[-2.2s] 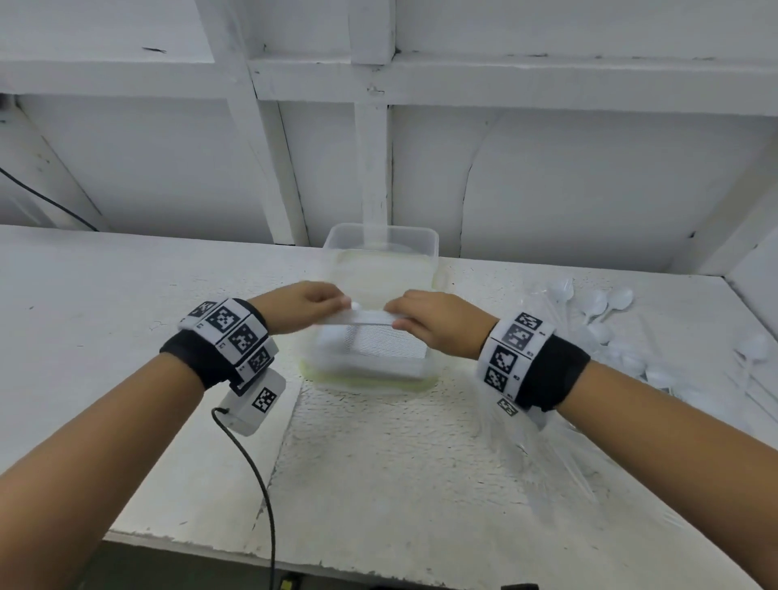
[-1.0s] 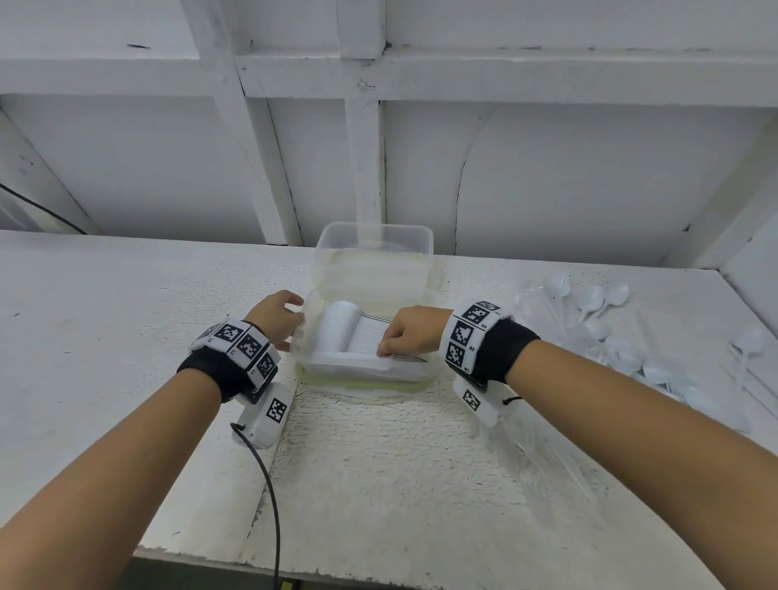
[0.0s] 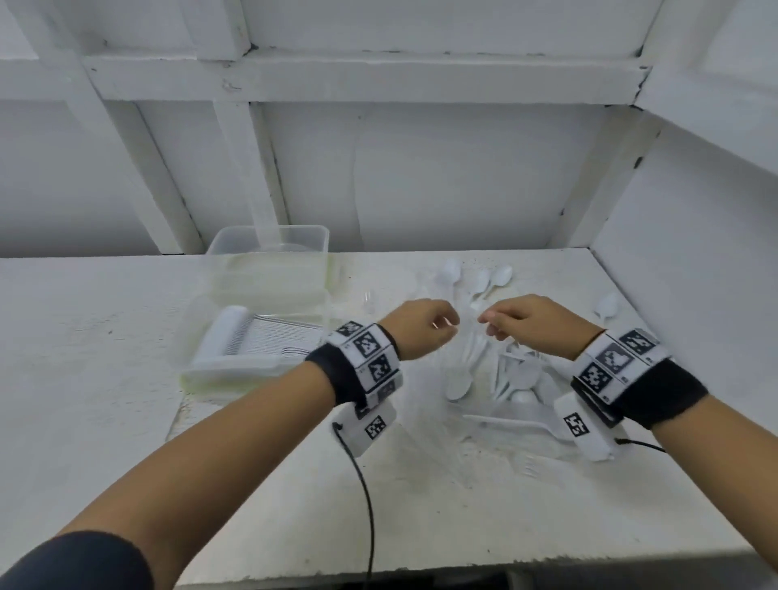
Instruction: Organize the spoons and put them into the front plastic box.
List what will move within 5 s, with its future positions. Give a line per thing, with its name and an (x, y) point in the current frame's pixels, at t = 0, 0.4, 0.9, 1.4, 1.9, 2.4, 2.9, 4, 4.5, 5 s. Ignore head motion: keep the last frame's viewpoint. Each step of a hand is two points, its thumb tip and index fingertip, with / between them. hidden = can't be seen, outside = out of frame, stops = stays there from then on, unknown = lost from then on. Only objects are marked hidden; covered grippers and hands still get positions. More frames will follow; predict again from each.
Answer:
bunch of white plastic spoons: hidden hidden (427, 345) (392, 313) (464, 375) (412, 328) (367, 310) (373, 316) (440, 332) (457, 329)
bunch of white plastic spoons: hidden hidden hidden (461, 351) (514, 309) (494, 374) (488, 359) (478, 371) (529, 328) (519, 325)
left hand: (456, 324)/(457, 321) (466, 390)/(448, 383) (442, 326)/(420, 341) (409, 274)/(410, 294) (462, 385)/(442, 383) (419, 312)/(411, 325) (401, 293)/(385, 305) (393, 292)/(382, 294) (457, 343)/(448, 347) (451, 352)/(443, 357)
right hand: (487, 315)/(480, 325) (522, 351)/(518, 364) (469, 357)/(459, 347) (459, 353)/(455, 348) (510, 319)/(523, 336) (500, 375)/(484, 369) (494, 359)/(473, 351) (475, 382)/(488, 388) (519, 329)/(510, 332) (507, 337)/(518, 358)

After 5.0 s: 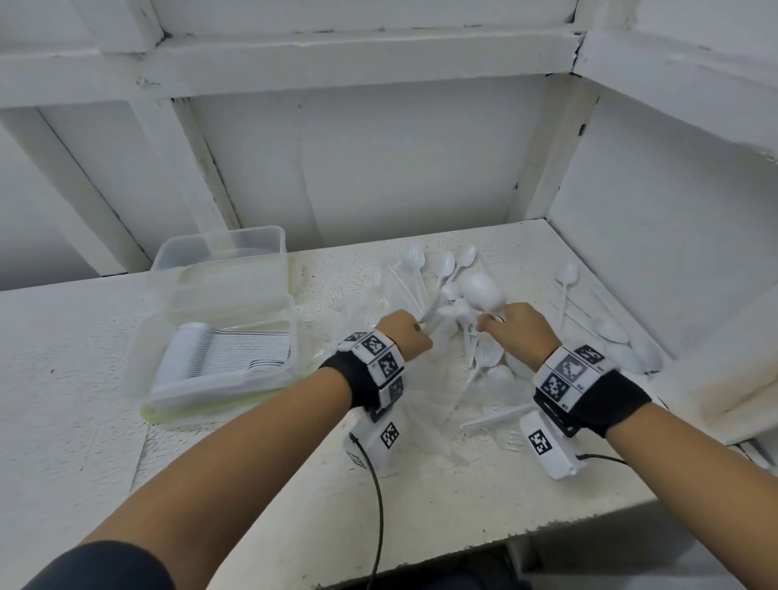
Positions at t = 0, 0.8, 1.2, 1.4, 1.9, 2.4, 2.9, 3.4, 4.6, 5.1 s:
bunch of white plastic spoons: (428, 316) (358, 324) (361, 322) (360, 324) (363, 320) (344, 339) (345, 343) (344, 350) (353, 355) (377, 358)
bunch of white plastic spoons: (487, 304) (430, 309) (427, 312) (427, 308) (469, 257) (405, 283) (411, 299) (436, 269) (389, 317) (400, 305)
left hand: (424, 340)/(417, 347) (375, 324)/(372, 337) (380, 325)/(377, 339) (377, 326)/(375, 337) (379, 323)/(381, 333) (373, 326)/(379, 339) (370, 325)/(366, 339) (335, 334)/(352, 355) (346, 326)/(361, 322) (354, 317)/(374, 317)
right hand: (477, 318)/(490, 337) (435, 328)/(447, 324) (430, 331)/(443, 324) (435, 325)/(447, 330) (467, 243)/(465, 238) (389, 276)/(398, 277) (395, 291)/(391, 300) (416, 252)/(414, 269) (369, 304)/(370, 295) (368, 304)/(379, 303)

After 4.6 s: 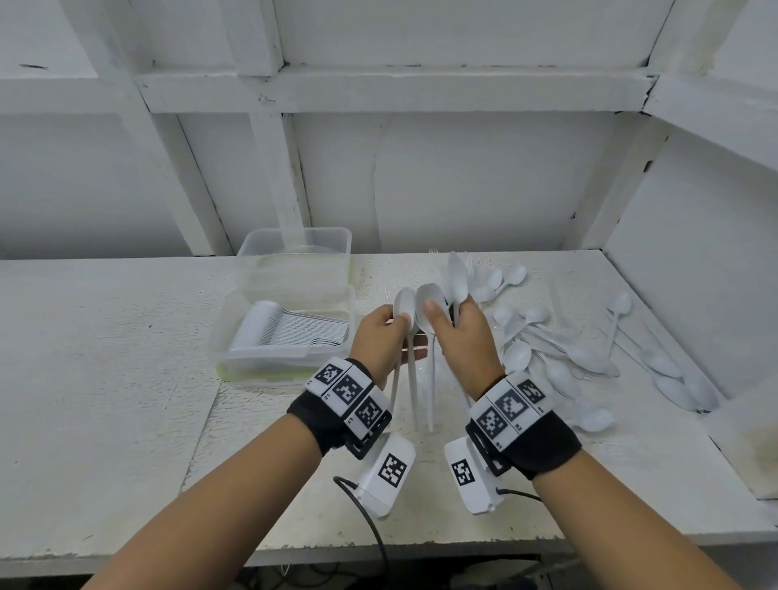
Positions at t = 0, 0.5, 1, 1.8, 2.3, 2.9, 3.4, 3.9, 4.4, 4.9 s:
bunch of white plastic spoons: (406, 343) (428, 348) (396, 346) (395, 345) (382, 349) (382, 332) (333, 330) (312, 332) (314, 328) (295, 316)
left hand: (404, 316)/(417, 315) (413, 307)/(430, 310) (391, 303)/(412, 303) (385, 290)/(405, 305) (378, 284)/(395, 300) (380, 349)/(385, 363) (336, 334)/(327, 340) (307, 339)/(305, 348) (313, 335)/(313, 351) (298, 319)/(296, 330)
right hand: (428, 298)/(428, 291) (426, 298)/(435, 300) (403, 311)/(398, 326) (400, 300)/(390, 324) (384, 305)/(406, 282) (411, 291)/(413, 285) (348, 329)/(338, 315) (334, 337)/(320, 316) (334, 321)/(337, 320) (311, 314)/(303, 312)

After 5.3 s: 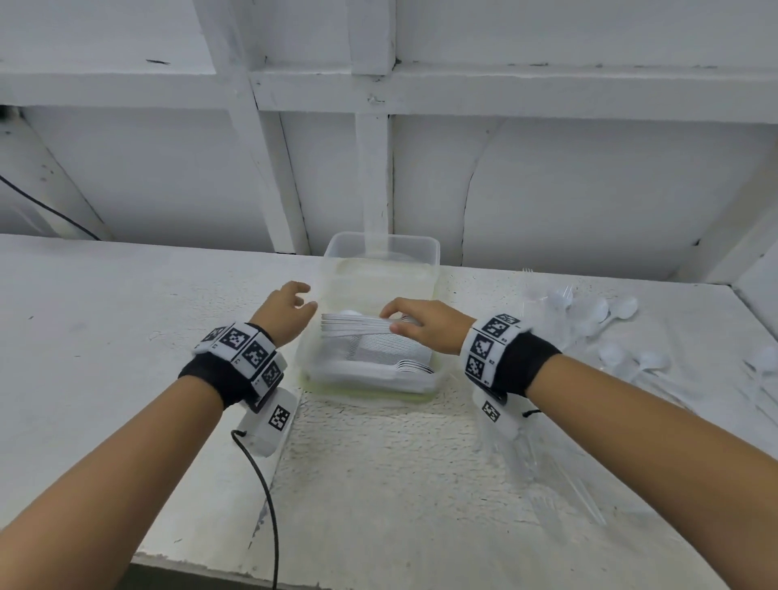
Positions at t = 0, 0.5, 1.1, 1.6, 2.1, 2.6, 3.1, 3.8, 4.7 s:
bunch of white plastic spoons: (367, 325) (370, 355) (372, 359) (379, 365) stops
bunch of white plastic spoons: hidden hidden hidden hidden hidden (640, 413) (576, 341) (603, 355) hidden
left hand: (314, 301)/(308, 289) (310, 317)/(311, 306) (306, 323)/(311, 305) (304, 309)/(303, 298) (554, 323)/(557, 319) (629, 439)/(610, 424) (577, 355)/(577, 361) (606, 361)/(599, 367) (669, 423)/(680, 420)
right hand: (390, 327)/(381, 320) (383, 355)/(379, 347) (392, 345)/(391, 351) (400, 330)/(395, 334) (597, 342)/(582, 346) (671, 406)/(662, 415) (642, 453)/(692, 450) (632, 435)/(675, 443) (753, 355)/(759, 354)

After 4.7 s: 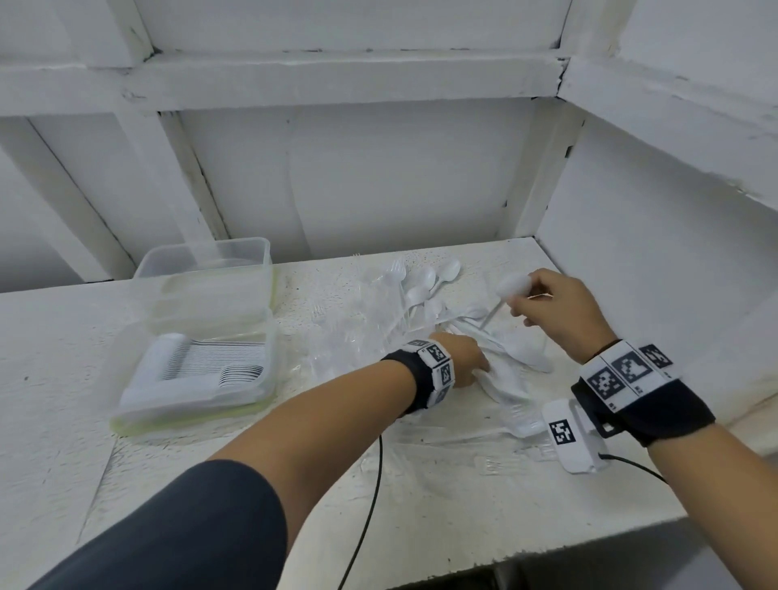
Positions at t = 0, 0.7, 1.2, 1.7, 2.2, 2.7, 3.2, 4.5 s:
bunch of white plastic spoons: hidden (458, 305) (379, 291) (379, 294) (412, 298) (413, 287) (478, 313) (459, 318)
bunch of white plastic spoons: (506, 296) (505, 250) (440, 324) (443, 327) (461, 336) (478, 313) (521, 295) (501, 310)
left hand: (477, 368)/(490, 363) (452, 301)/(447, 302) (363, 297)/(358, 317) (381, 304)/(362, 314) (413, 318)/(401, 304) (424, 294)/(408, 304) (459, 326)/(452, 331) (449, 350)/(440, 347)
right hand: (511, 298)/(513, 296) (510, 232)/(501, 224) (438, 336)/(452, 336) (453, 339)/(458, 344) (483, 342)/(485, 353) (489, 318)/(483, 317) (511, 306)/(515, 316) (494, 326)/(496, 339)

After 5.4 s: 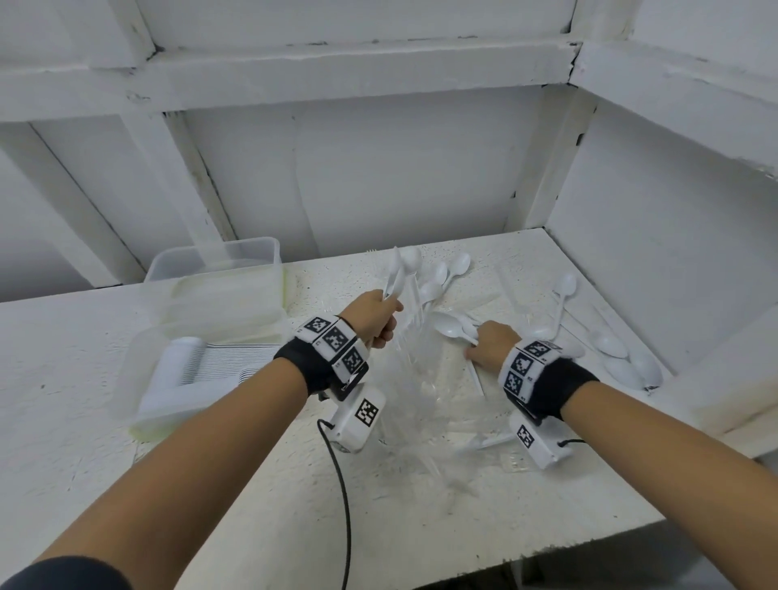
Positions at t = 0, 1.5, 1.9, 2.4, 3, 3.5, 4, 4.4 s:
bunch of white plastic spoons: (391, 290) (358, 319) (315, 365) (315, 371) (322, 375) (306, 370) (303, 349) (309, 346)
bunch of white plastic spoons: (461, 331) (431, 278) (404, 278) (365, 295) (358, 306) (368, 301) (353, 345) (351, 351)
left hand: (393, 299)/(400, 310) (346, 343)/(363, 347) (322, 352)/(324, 389) (307, 344)/(316, 372) (314, 354)/(332, 372) (315, 358)/(319, 382) (297, 336)/(322, 344) (306, 337)/(331, 348)
right hand: (468, 352)/(481, 353) (414, 288)/(417, 299) (379, 287)/(382, 301) (337, 302)/(336, 311) (337, 306)/(323, 306) (351, 304)/(342, 308) (333, 345)/(325, 335) (326, 349)/(320, 339)

